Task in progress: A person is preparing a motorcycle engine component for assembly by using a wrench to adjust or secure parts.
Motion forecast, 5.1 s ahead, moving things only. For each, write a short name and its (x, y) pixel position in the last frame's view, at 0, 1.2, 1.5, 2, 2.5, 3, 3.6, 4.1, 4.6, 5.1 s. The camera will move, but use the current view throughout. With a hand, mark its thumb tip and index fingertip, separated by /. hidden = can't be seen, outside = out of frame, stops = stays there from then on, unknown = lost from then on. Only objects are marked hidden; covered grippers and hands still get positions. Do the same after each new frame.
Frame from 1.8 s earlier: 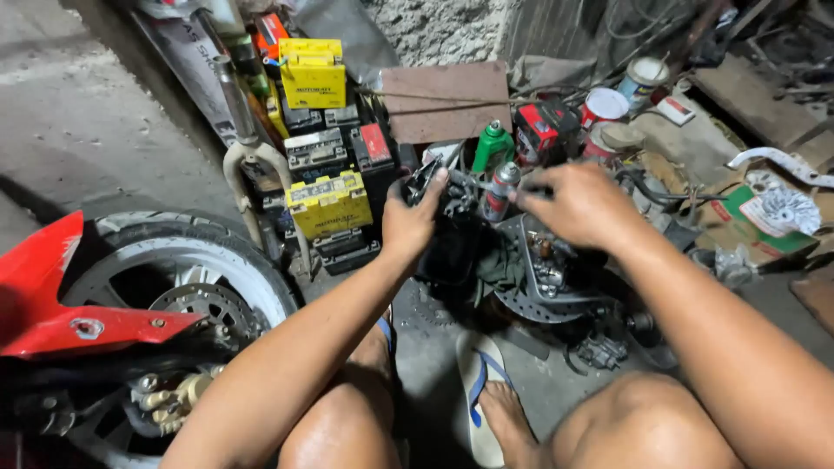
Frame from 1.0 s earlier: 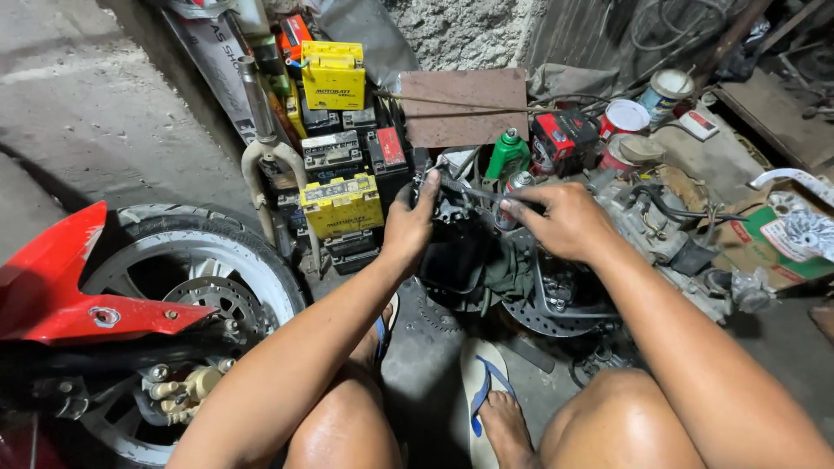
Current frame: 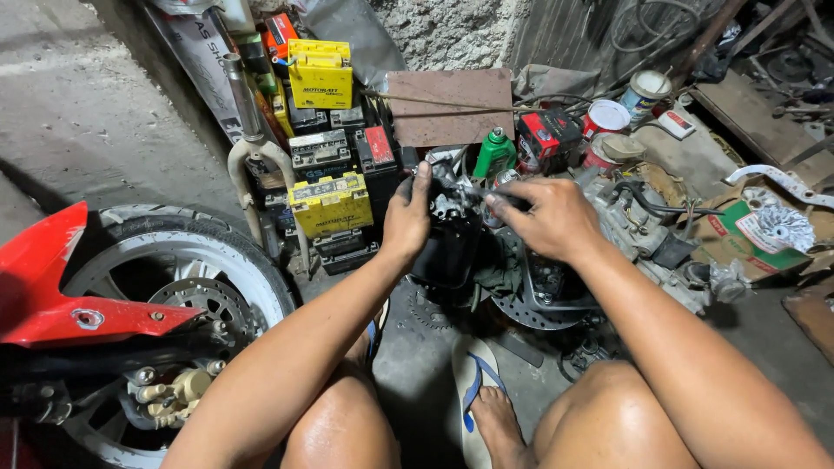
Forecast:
silver metal carburetor: (446, 190) (446, 192) (449, 200) (454, 207) (449, 202) (458, 184) (466, 171) (459, 171) (451, 176) (429, 176)
small dark-handled cleaning brush: (485, 193) (498, 185) (489, 194) (496, 192) (493, 194) (505, 177) (518, 153) (521, 160) (507, 163) (498, 166)
left hand: (429, 160)/(417, 179) (427, 165)/(420, 180) (434, 167)/(426, 180) (447, 172)/(435, 183) (473, 206)/(435, 185) (464, 173)/(436, 177) (467, 150)/(450, 163) (448, 149)/(455, 164) (429, 149)/(441, 153) (423, 166)/(412, 160)
right hand: (503, 205)/(503, 196) (517, 200)/(518, 193) (510, 207)/(512, 197) (515, 206)/(521, 194) (510, 209)/(519, 197) (517, 196)/(521, 186) (536, 168)/(535, 160) (531, 172)/(532, 165) (520, 175)/(523, 166) (518, 183)/(517, 170)

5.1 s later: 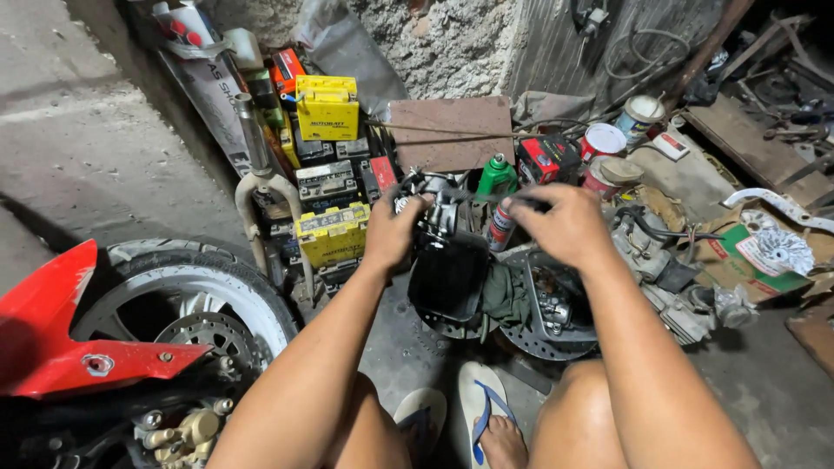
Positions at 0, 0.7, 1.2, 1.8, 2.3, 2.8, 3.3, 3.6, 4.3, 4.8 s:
small dark-handled cleaning brush: (498, 198) (484, 204) (492, 201) (489, 196) (489, 201) (497, 204) (491, 217) stops
left hand: (424, 200)/(413, 192) (436, 204)/(414, 183) (441, 198)/(418, 182) (442, 197)/(419, 188) (434, 195)/(411, 189) (429, 190)/(411, 183) (426, 192)/(417, 187) (426, 192)/(413, 188) (439, 192)/(411, 194) (437, 192)/(411, 194)
right hand: (518, 214)/(516, 202) (502, 214)/(508, 205) (506, 209)/(511, 201) (505, 207)/(514, 200) (506, 214)/(512, 206) (518, 215)/(522, 208) (510, 231)/(514, 222) (510, 231)/(515, 225) (504, 228)/(510, 221) (505, 228)/(508, 222)

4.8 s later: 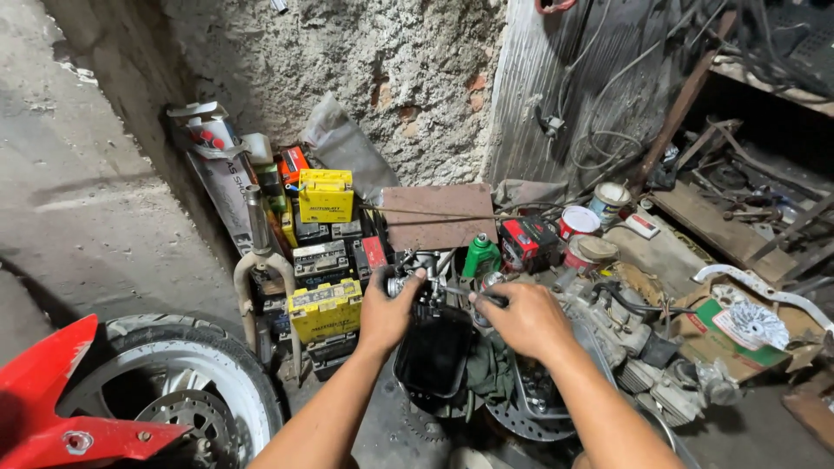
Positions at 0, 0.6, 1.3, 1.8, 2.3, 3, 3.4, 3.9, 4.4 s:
silver metal carburetor: (417, 280) (418, 282) (415, 275) (424, 272) (420, 270) (421, 272) (420, 272) (413, 266) (406, 266)
left hand: (421, 271)/(398, 273) (419, 272)/(397, 276) (411, 267)/(393, 271) (409, 257)/(402, 264) (443, 280)/(407, 266) (456, 288)/(414, 261) (455, 291)/(408, 259) (435, 275)/(396, 264) (426, 268)/(390, 263)
right hand: (484, 304)/(488, 298) (487, 295)/(497, 290) (487, 299)/(497, 292) (476, 296)/(485, 287) (497, 308)/(508, 296) (492, 298)/(500, 294) (498, 297)/(510, 290) (494, 307)/(508, 301) (491, 302)/(507, 293)

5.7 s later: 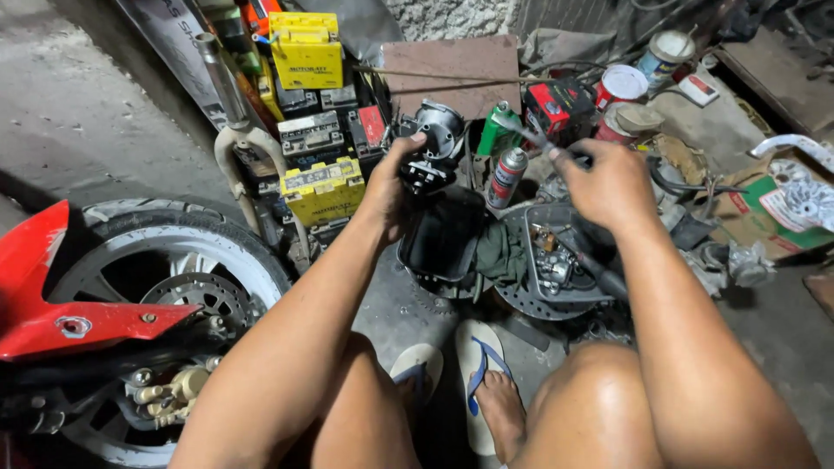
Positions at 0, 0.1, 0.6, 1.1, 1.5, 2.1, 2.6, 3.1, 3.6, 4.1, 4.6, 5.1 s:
silver metal carburetor: (430, 146) (439, 152) (448, 165) (414, 148) (411, 146) (414, 145) (407, 139) (408, 144) (416, 146) (401, 140) (400, 138) (408, 142)
small dark-handled cleaning brush: (542, 143) (553, 171) (494, 229) (541, 142) (477, 155) (487, 156) (494, 157) (483, 152) (493, 146) (488, 155) stops
left hand: (426, 134)/(432, 144) (440, 142)/(444, 150) (441, 145)/(444, 154) (422, 147)/(398, 143) (443, 154)/(393, 137) (449, 152)/(387, 135) (388, 126)/(389, 150) (379, 115)/(404, 131) (383, 119)/(409, 130) (352, 117)/(406, 127) (351, 118)/(410, 128) (359, 118)/(415, 127)
right hand: (564, 164)/(569, 160) (559, 187)/(560, 175) (511, 233)/(519, 227) (568, 170)/(564, 157) (505, 177)/(504, 163) (512, 174)/(509, 167) (525, 180)/(517, 170) (514, 173)/(505, 169) (520, 169)/(514, 162) (514, 174)/(511, 167) (507, 171)/(502, 164) (517, 175)/(511, 166)

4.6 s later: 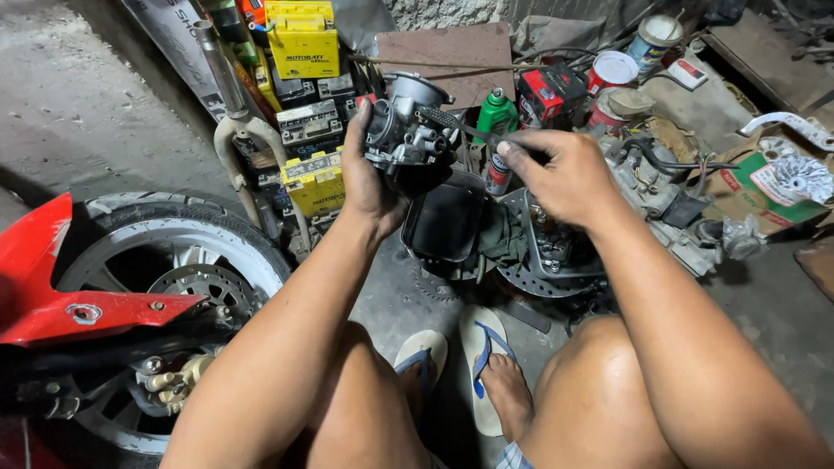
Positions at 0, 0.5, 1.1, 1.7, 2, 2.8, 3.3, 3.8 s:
silver metal carburetor: (408, 121) (415, 126) (410, 122) (412, 121) (410, 122) (440, 139) (426, 128) (408, 127)
small dark-handled cleaning brush: (485, 134) (490, 138) (493, 147) (478, 146) (476, 152) (484, 161) (494, 147) (478, 162)
left hand: (360, 101)/(417, 112) (368, 101)/(421, 112) (363, 104)/(412, 114) (370, 103)/(405, 108) (368, 98)/(396, 106) (422, 111)/(442, 133) (406, 106)/(374, 128) (413, 119)/(366, 130)
right hand: (513, 153)/(507, 147) (522, 157)/(516, 149) (525, 161)/(522, 155) (511, 162)/(511, 160) (510, 170)/(508, 165) (516, 169)/(517, 156) (530, 162)/(530, 148) (506, 189)/(512, 164)

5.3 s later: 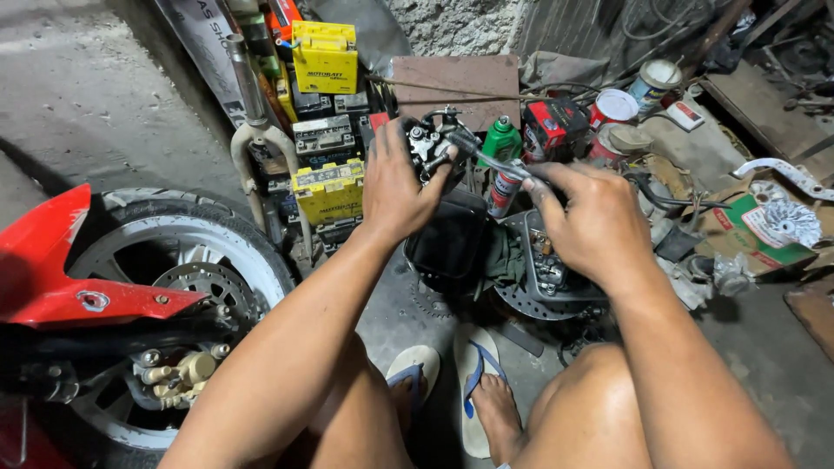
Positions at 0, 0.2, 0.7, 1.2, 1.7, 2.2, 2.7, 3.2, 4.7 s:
small dark-handled cleaning brush: (506, 168) (491, 166) (487, 183) (484, 169) (489, 157) (499, 154) (484, 169) (481, 173) (497, 178)
left hand: (453, 167)/(411, 121) (454, 166)/(410, 120) (452, 166)/(406, 123) (462, 168)/(409, 123) (463, 164)/(411, 117) (459, 158)/(406, 112) (454, 140)/(404, 112) (447, 137)/(405, 119) (435, 145)/(428, 121)
right hand: (539, 190)/(530, 177) (527, 192)/(516, 180) (514, 202)/(500, 199) (510, 196)/(506, 187) (515, 184)/(513, 174) (527, 180)/(525, 168) (506, 193)/(502, 184) (503, 194)/(491, 189) (522, 199)/(521, 191)

